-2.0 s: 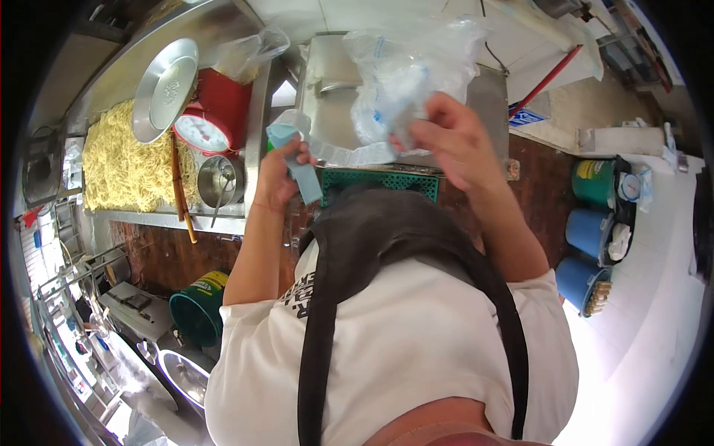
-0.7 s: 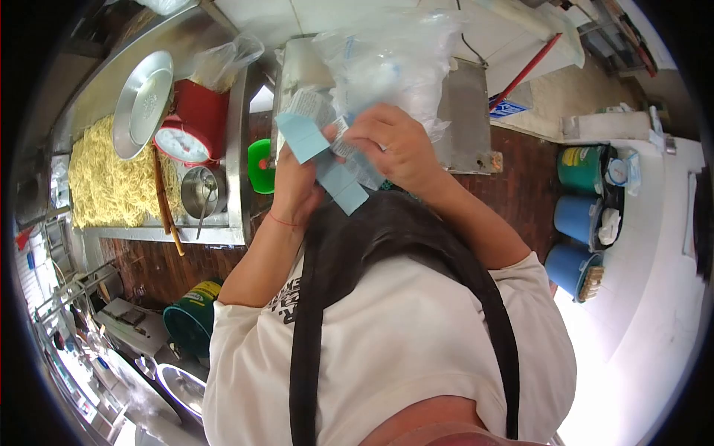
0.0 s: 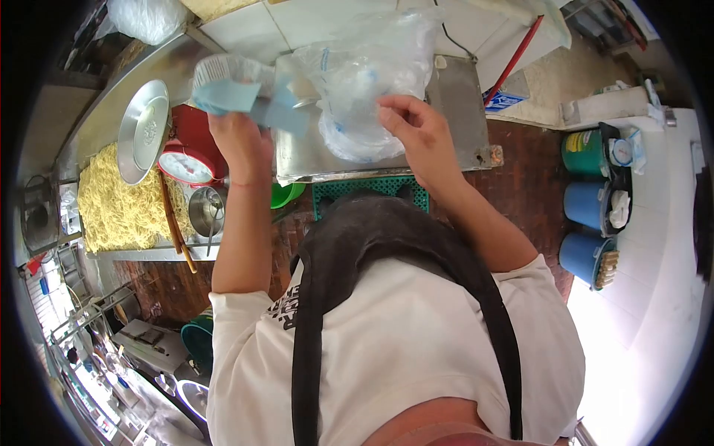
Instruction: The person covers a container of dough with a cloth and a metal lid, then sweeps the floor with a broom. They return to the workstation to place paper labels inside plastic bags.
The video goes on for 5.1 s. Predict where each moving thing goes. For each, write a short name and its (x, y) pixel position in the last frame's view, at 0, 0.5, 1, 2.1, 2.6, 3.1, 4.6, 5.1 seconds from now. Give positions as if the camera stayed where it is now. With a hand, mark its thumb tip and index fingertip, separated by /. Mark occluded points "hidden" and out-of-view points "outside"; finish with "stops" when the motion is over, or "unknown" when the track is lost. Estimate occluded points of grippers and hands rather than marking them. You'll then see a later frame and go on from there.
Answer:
blue-backed strip of labels: (243, 96) (248, 49) (247, 108) (264, 122) (270, 124) (261, 117) (337, 17) (339, 28)
clear plastic bag: (368, 78) (368, 78) (368, 78) (365, 72) (357, 77) (367, 77) outside (382, 50)
left hand: (254, 92)/(241, 80) (255, 68)/(245, 37) (231, 100)/(228, 95) (258, 117)/(261, 99) (269, 117)/(273, 98) (262, 116)/(265, 111) outside (352, 40)/(356, 38)
right hand: (380, 118)/(379, 110) (402, 109)/(436, 69) (359, 102)/(415, 41) (372, 110)/(423, 53) (352, 100)/(397, 37) (408, 65)/(415, 61) (469, 7)/(455, 2) (421, 39)/(420, 45)

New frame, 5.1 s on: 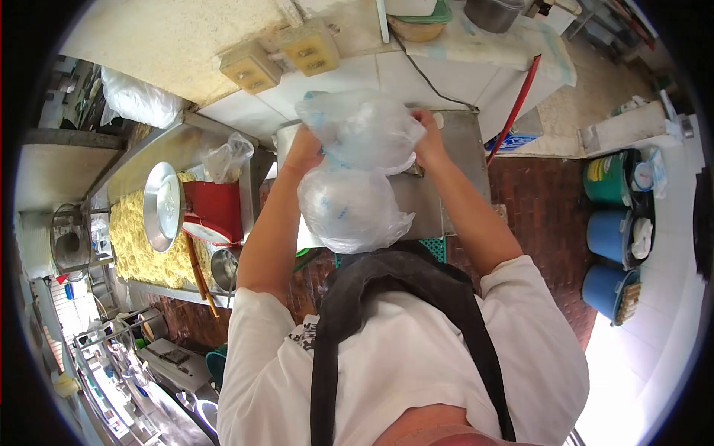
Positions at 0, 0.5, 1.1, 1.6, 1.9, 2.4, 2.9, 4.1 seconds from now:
blue-backed strip of labels: (316, 117) (340, 150) (322, 137) (268, 148) (305, 135) (342, 152) (248, 180) (257, 261)
clear plastic bag: (366, 128) (380, 138) (371, 126) (363, 128) (362, 130) (380, 130) (369, 128) (369, 128)
left hand: (330, 129)/(335, 124) (349, 150)/(345, 152) (315, 137)/(319, 130) (265, 148)/(272, 149) (293, 122)/(308, 122) (336, 136)/(342, 145) (248, 178)/(250, 172) (275, 292)/(280, 278)
right hand: (403, 114)/(404, 118) (398, 131)/(394, 122) (398, 149)/(406, 115) (392, 156)/(399, 124) (397, 145)/(410, 116) (396, 159)/(401, 126) (400, 170)/(398, 151) (273, 290)/(259, 276)

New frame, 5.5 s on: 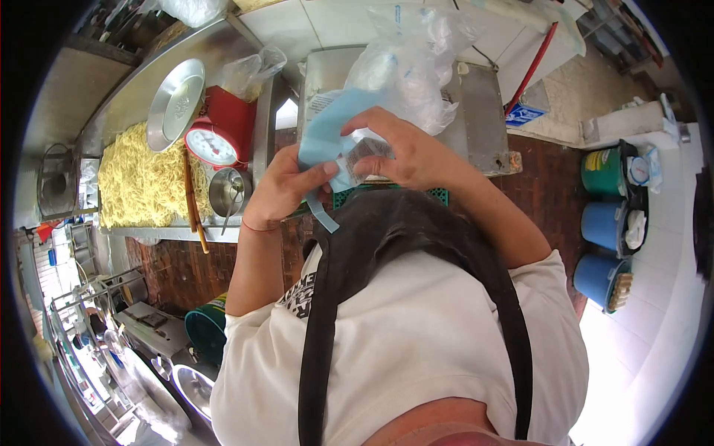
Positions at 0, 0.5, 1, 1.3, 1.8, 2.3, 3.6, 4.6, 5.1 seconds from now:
blue-backed strip of labels: (331, 136) (307, 128) (327, 130) (337, 134) (320, 139) (326, 145) (333, 122) (374, 110) (373, 107)
small printed label: hidden hidden hidden hidden hidden (333, 131) (413, 71) (405, 83) (405, 83)
left hand: (333, 163)/(336, 162) (301, 126)/(319, 129) (332, 139)/(337, 132) (330, 136)/(336, 126) (317, 125)/(326, 122) (324, 129)/(334, 124) (312, 92)/(309, 82) (362, 71)/(365, 68) (358, 75)/(363, 71)
right hand: (358, 170)/(346, 136) (361, 133)/(359, 124) (342, 133)/(349, 129) (343, 129)/(353, 126) (339, 142)/(341, 124) (349, 144)/(348, 138) (405, 69)/(432, 46) (416, 72)/(438, 46) (405, 69)/(434, 44)

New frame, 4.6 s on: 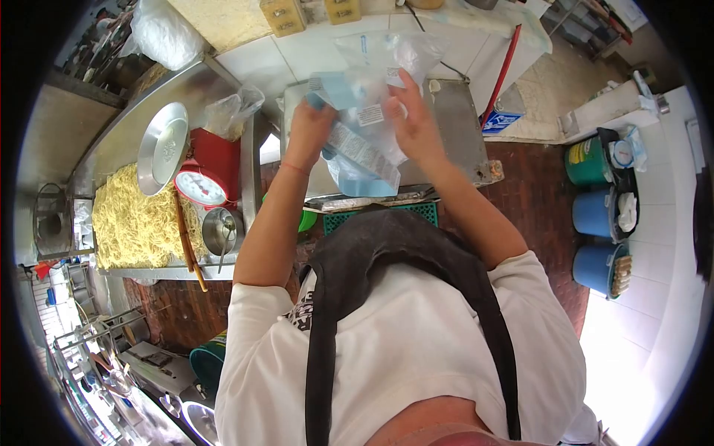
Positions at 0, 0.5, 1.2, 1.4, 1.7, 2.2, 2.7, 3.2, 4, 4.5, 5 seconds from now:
blue-backed strip of labels: (349, 143) (349, 139) (345, 142) (325, 124) (268, 130) (185, 165) (287, 118) (342, 54) (344, 98) (341, 109) (332, 81)
clear plastic bag: (368, 106) (368, 111) (370, 113) (370, 109) (358, 55) (312, 136) (330, 151) (431, 49) (390, 74) (390, 81) (389, 76)
small printed label: (370, 114) (370, 114) (377, 119) (375, 99) hidden hidden hidden hidden hidden hidden hidden
left hand: (334, 107)/(337, 103) (331, 110)/(335, 106) (325, 114)/(330, 105) (308, 100)/(310, 91) (253, 101)/(256, 87) (174, 163)/(221, 143) (313, 109)/(324, 88) (353, 32)/(368, 30) (359, 73)/(366, 74) (352, 89)/(360, 89) (337, 79)/(341, 80)
right hand: (384, 102)/(403, 73) (374, 100)/(399, 71) (396, 104)/(404, 82) (404, 101)/(412, 83) (434, 93)/(418, 79) (415, 126)/(403, 106) (369, 72)/(346, 68) (423, 24)/(417, 22) (411, 81)/(409, 74) (411, 85)/(405, 81) (419, 85)/(426, 69)

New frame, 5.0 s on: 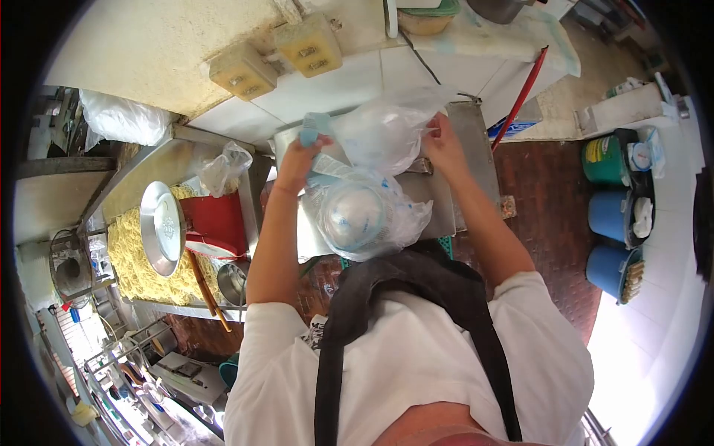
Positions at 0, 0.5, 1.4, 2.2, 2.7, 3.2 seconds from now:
blue-backed strip of labels: (319, 145) (336, 134) (194, 275) (289, 292) (313, 291) (326, 292)
clear plastic bag: (385, 132) (378, 124) (371, 120) stops
left hand: (324, 144)/(330, 141) (352, 151)/(356, 143) (167, 246)/(188, 222) (285, 287)/(288, 271) (310, 279)/(327, 280) (314, 275)/(324, 276)
right hand: (422, 137)/(430, 114) (379, 159)/(395, 122) (233, 319)/(228, 294) (290, 306)/(298, 301) (343, 296)/(333, 288) (341, 294)/(338, 290)

